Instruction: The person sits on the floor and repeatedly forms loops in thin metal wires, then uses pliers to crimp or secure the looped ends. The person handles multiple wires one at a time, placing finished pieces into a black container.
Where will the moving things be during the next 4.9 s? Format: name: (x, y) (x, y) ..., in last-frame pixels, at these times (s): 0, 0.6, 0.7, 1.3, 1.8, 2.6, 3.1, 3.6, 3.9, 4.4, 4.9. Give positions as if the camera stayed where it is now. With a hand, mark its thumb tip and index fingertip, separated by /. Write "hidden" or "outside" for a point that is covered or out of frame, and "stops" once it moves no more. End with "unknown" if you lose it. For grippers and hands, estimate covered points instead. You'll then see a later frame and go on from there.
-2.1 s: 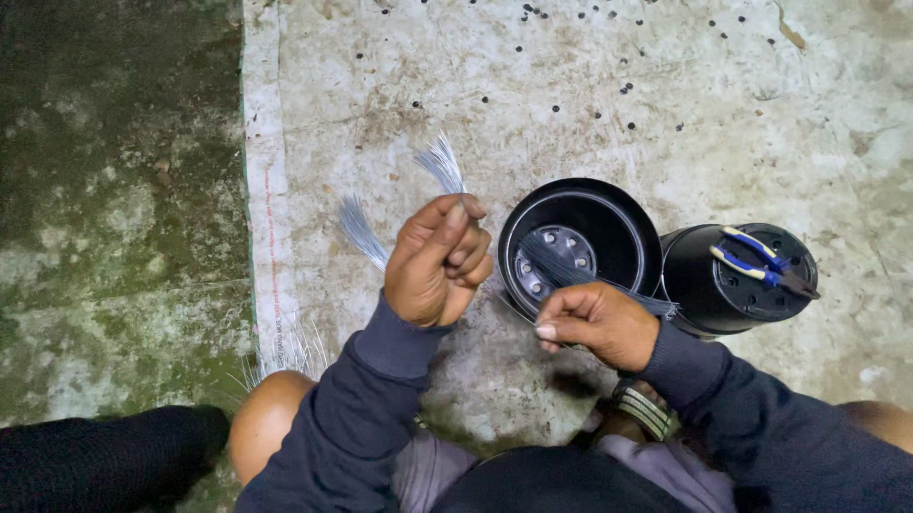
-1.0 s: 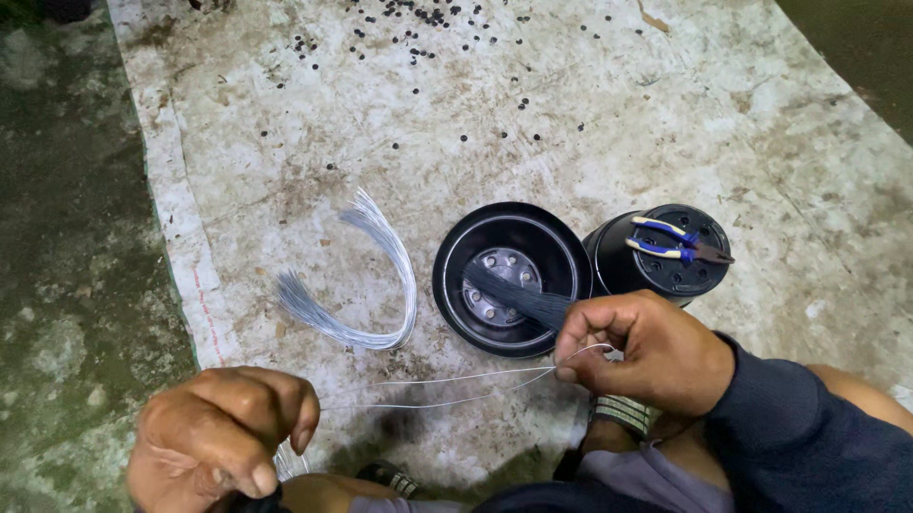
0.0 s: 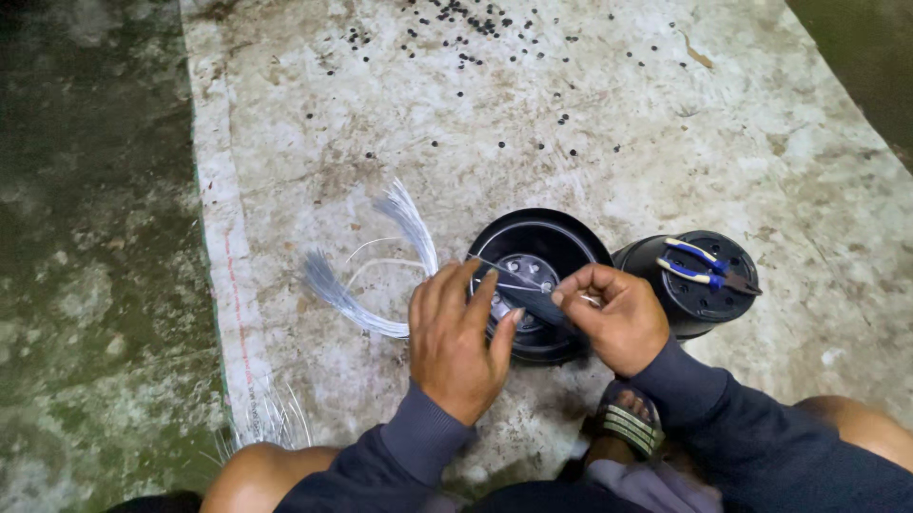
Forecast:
thin looped metal wire: (511, 286) (558, 306) (560, 307) (572, 320) (583, 323) (591, 326) (583, 333) (594, 335) (594, 330) (581, 334) (586, 334)
left hand: (512, 319)/(494, 292) (552, 308)/(551, 308) (558, 309)/(556, 311) (570, 330)/(566, 337) (577, 330)/(573, 329) (598, 323)/(594, 324) (580, 345)/(582, 360) (594, 334)/(589, 334) (595, 332)/(592, 335) (580, 347)/(573, 341) (580, 338)/(576, 326)
right hand: (562, 302)/(558, 299) (576, 310)/(564, 310) (578, 312)/(569, 315) (589, 337)/(590, 330) (614, 333)/(593, 329) (601, 331)/(598, 338) (609, 371)/(604, 353) (604, 338)/(597, 345) (601, 338)/(596, 342) (599, 353)/(600, 341) (603, 325)/(605, 337)

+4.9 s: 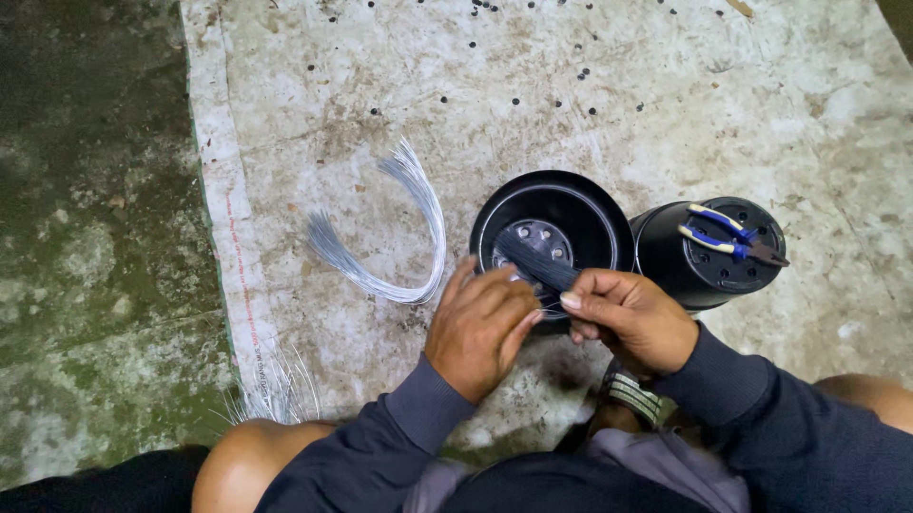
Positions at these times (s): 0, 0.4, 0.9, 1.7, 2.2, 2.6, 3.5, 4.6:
thin looped metal wire: (549, 309) (600, 284) (812, 138) (555, 268) (551, 257) (554, 243) (518, 255) (551, 259)
left hand: (538, 315)/(534, 301) (543, 308)/(540, 309) (443, 241)/(438, 245) (550, 286)/(558, 263) (542, 263)/(541, 256) (545, 267)/(559, 258) (508, 277)/(517, 275) (542, 273)/(560, 271)
right hand: (572, 298)/(575, 312) (685, 255)/(713, 266) (842, 152)/(854, 177) (567, 272)/(563, 281) (563, 275)/(568, 285) (588, 235)/(580, 236) (577, 305)/(587, 307) (595, 262)/(588, 262)

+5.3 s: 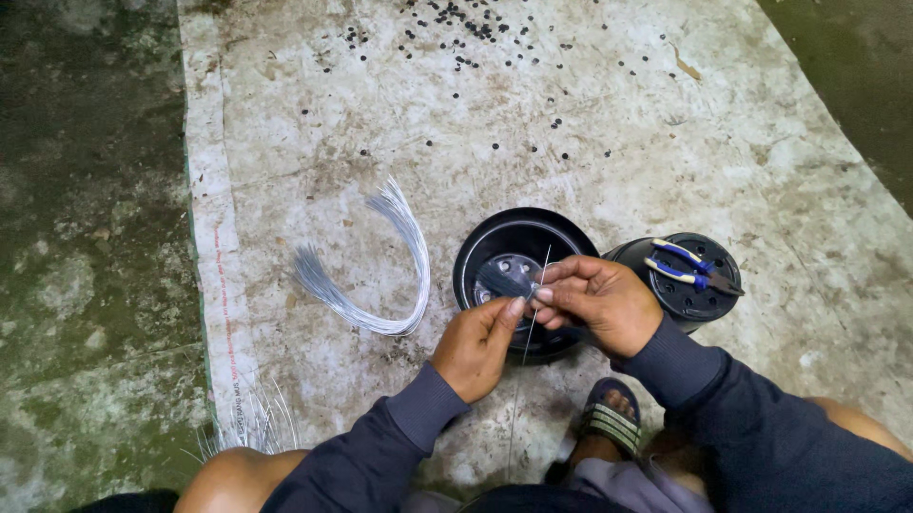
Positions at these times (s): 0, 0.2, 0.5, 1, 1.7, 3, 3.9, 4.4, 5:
thin looped metal wire: (531, 296) (538, 294) (558, 273) (545, 273) (559, 268) (545, 290) (545, 295) (520, 282) (521, 299)
single thin metal wire strand: (539, 291) (549, 270) (564, 272) (547, 271) (562, 268) hidden hidden hidden hidden
left hand: (518, 307)/(530, 318) (530, 313)/(547, 333) (523, 327)/(546, 321) (510, 325)/(534, 308) (499, 333)/(523, 332) (531, 307)/(536, 292) (535, 311)/(536, 296) (510, 295)/(515, 295) (513, 305)/(512, 298)
right hand: (550, 291)/(540, 281) (563, 271)/(557, 269) (607, 219)/(603, 219) (598, 215)/(605, 206) (615, 223)/(603, 221) (548, 290)/(558, 305) (581, 273)/(566, 284) (548, 297)/(536, 288) (533, 328)/(530, 314)

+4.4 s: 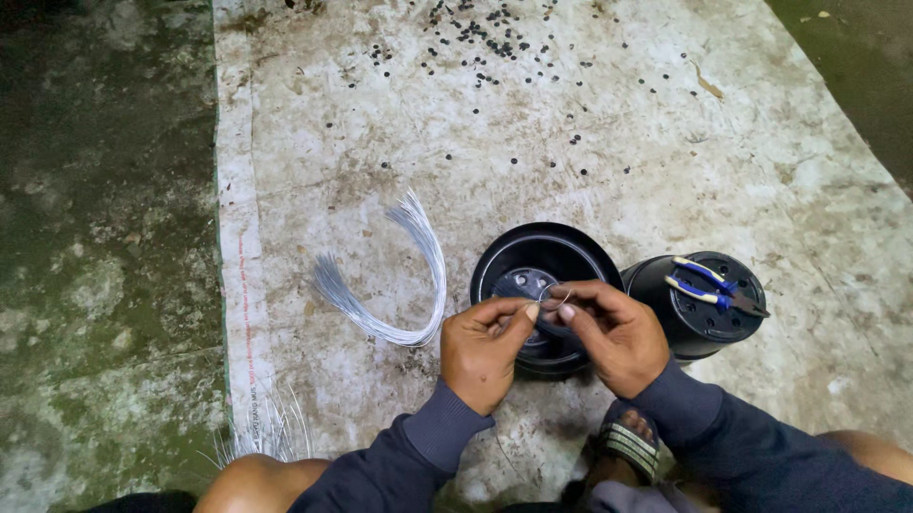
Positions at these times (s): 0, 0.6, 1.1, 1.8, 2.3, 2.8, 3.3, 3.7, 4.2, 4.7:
thin looped metal wire: (542, 299) (543, 316) (564, 341) (540, 320) (556, 335) (540, 324) (544, 317) (547, 336) (559, 359) (544, 329)
left hand: (532, 312)/(536, 312) (535, 323)/(534, 315) (557, 351)/(559, 345) (529, 323)/(533, 307) (546, 344)/(548, 333) (529, 327)/(531, 321) (532, 325)/(536, 312) (539, 345)/(540, 335) (548, 367)/(551, 361) (528, 338)/(534, 326)
right hand: (571, 315)/(558, 306) (555, 346)/(553, 332) (569, 334)/(565, 340) (556, 331)/(546, 336) (570, 329)/(578, 321) (555, 340)/(551, 345) (557, 338)/(560, 330) (562, 352)/(563, 337) (556, 347)/(558, 354) (572, 343)/(562, 316)

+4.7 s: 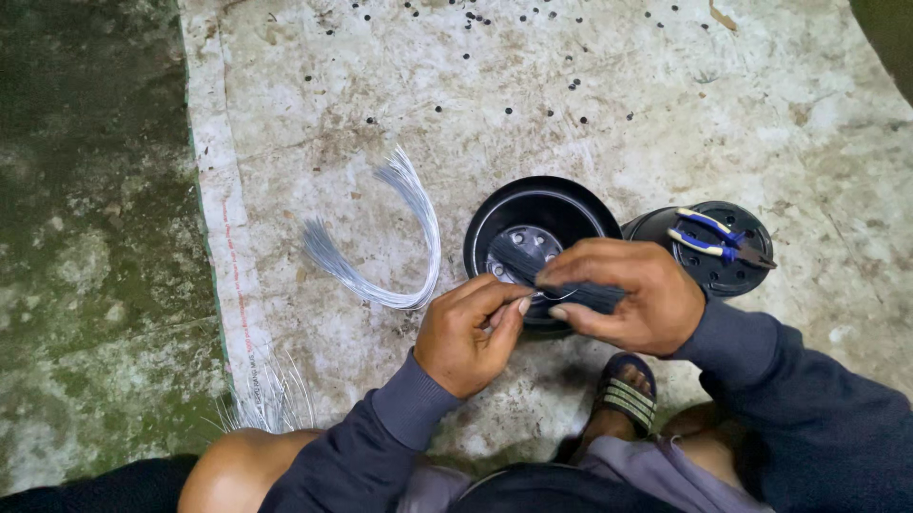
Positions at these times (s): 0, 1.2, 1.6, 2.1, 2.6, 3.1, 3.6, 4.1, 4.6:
thin looped metal wire: (538, 295) (537, 319) (533, 320) (543, 331) (566, 343) (555, 333) (553, 333) (542, 319) (509, 275)
left hand: (520, 305)/(527, 292) (532, 320)/(529, 332) (532, 321)/(530, 329) (545, 341)/(540, 342) (558, 355)/(547, 349) (536, 351)/(530, 349) (538, 356)/(535, 348) (531, 326)/(528, 320) (556, 334)/(538, 287)
right hand: (568, 310)/(557, 281) (552, 348)/(546, 315) (549, 340)/(540, 314) (559, 331)/(561, 327) (569, 335)/(579, 349) (559, 317)/(565, 335) (560, 326)/(567, 343) (560, 322)/(564, 314) (543, 300)/(541, 306)

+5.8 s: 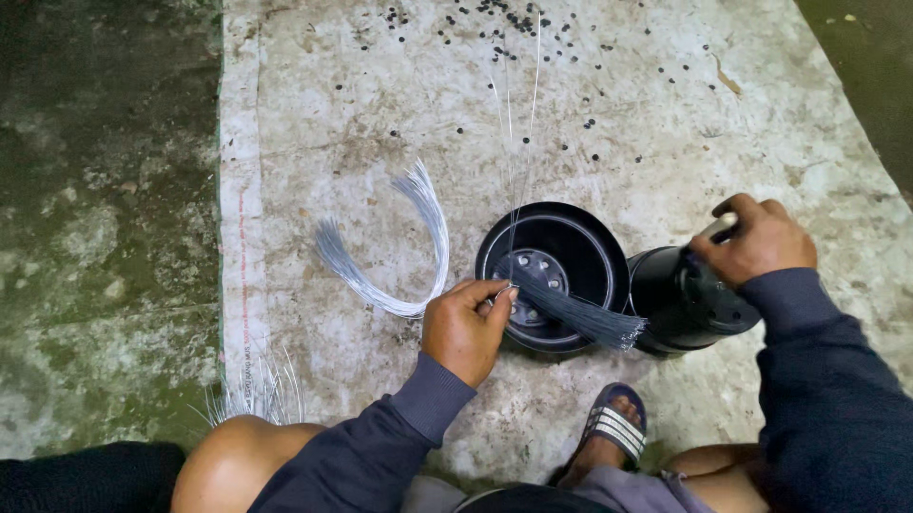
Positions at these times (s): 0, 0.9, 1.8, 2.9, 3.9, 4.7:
thin looped metal wire: (514, 235) (489, 236) (555, 233) (544, 234) stops
pliers with blue and cream handles: (713, 239) (524, 334) (575, 320) (569, 318) (576, 324) (578, 323)
left hand: (513, 293)/(506, 286) (504, 282)/(501, 277) (517, 293)/(512, 288) (518, 291)/(521, 289) (522, 295)/(535, 301) (522, 292)/(529, 294)
right hand: (692, 240)/(720, 210) (565, 367)/(543, 349) (569, 341)/(570, 332) (560, 340)/(565, 339) (566, 344)/(562, 321) (572, 340)/(569, 312)

